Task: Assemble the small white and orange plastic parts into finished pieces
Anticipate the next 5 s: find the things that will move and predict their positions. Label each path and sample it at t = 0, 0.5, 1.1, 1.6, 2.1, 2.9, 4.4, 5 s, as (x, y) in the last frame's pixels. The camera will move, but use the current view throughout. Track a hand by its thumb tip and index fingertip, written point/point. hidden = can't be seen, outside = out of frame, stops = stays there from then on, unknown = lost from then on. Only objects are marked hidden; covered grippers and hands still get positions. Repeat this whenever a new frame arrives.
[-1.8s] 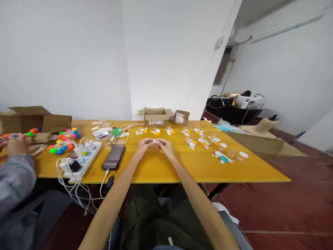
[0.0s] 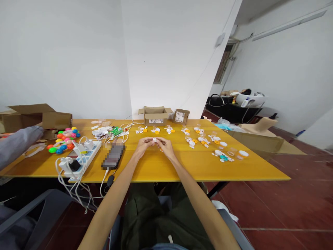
small white plastic part: (154, 140) (154, 140) (154, 140) (154, 140) (154, 140) (170, 140) (163, 147) (163, 147)
left hand: (156, 142)/(155, 140) (157, 143)/(154, 140) (157, 142)/(154, 141) (156, 141)/(154, 141) (157, 140)/(155, 141) (164, 150)/(161, 146) (166, 153)/(162, 153) (166, 153)/(161, 153)
right hand: (155, 140)/(152, 139) (155, 141)/(153, 142) (155, 142)/(153, 143) (155, 142)/(153, 143) (155, 141)/(154, 143) (166, 140)/(168, 140) (162, 147)/(160, 150) (161, 147)/(160, 150)

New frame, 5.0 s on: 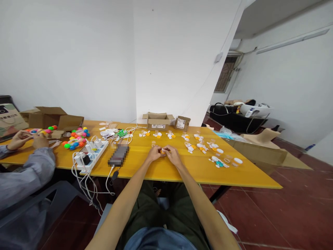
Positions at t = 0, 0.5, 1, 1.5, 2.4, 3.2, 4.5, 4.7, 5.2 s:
left hand: (166, 155)/(162, 155) (166, 155)/(162, 155) (165, 153)/(162, 153) (165, 152)/(164, 148) (164, 152)/(162, 148) (162, 150)/(162, 150) (163, 153)/(163, 150) stops

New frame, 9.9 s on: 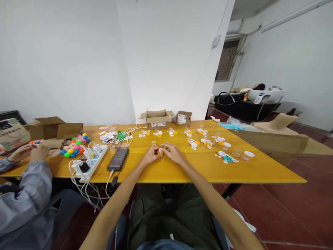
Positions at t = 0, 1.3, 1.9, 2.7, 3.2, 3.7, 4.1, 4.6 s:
left hand: (164, 156)/(161, 155) (164, 156)/(161, 148) (165, 155)/(163, 151) stops

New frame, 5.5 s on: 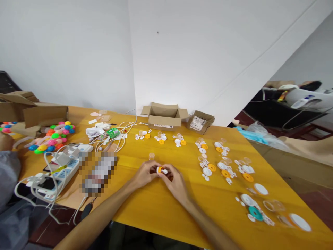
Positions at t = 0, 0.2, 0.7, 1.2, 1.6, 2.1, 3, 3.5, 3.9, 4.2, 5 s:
round orange plastic part: (160, 169) (160, 169) (160, 169) (160, 169) (160, 170) (158, 172) (157, 174) stops
left hand: (164, 175)/(163, 169) (165, 175)/(162, 169) (164, 174)/(161, 170) (165, 174)/(161, 169) (165, 178)/(160, 170) (163, 181)/(158, 170) stops
right hand: (160, 172)/(160, 170) (160, 172)/(160, 170) (159, 171)/(159, 170) (158, 171)/(159, 169) (159, 174)/(159, 170) (160, 174)/(159, 173) (160, 174)/(157, 172) (159, 176)/(154, 174) stops

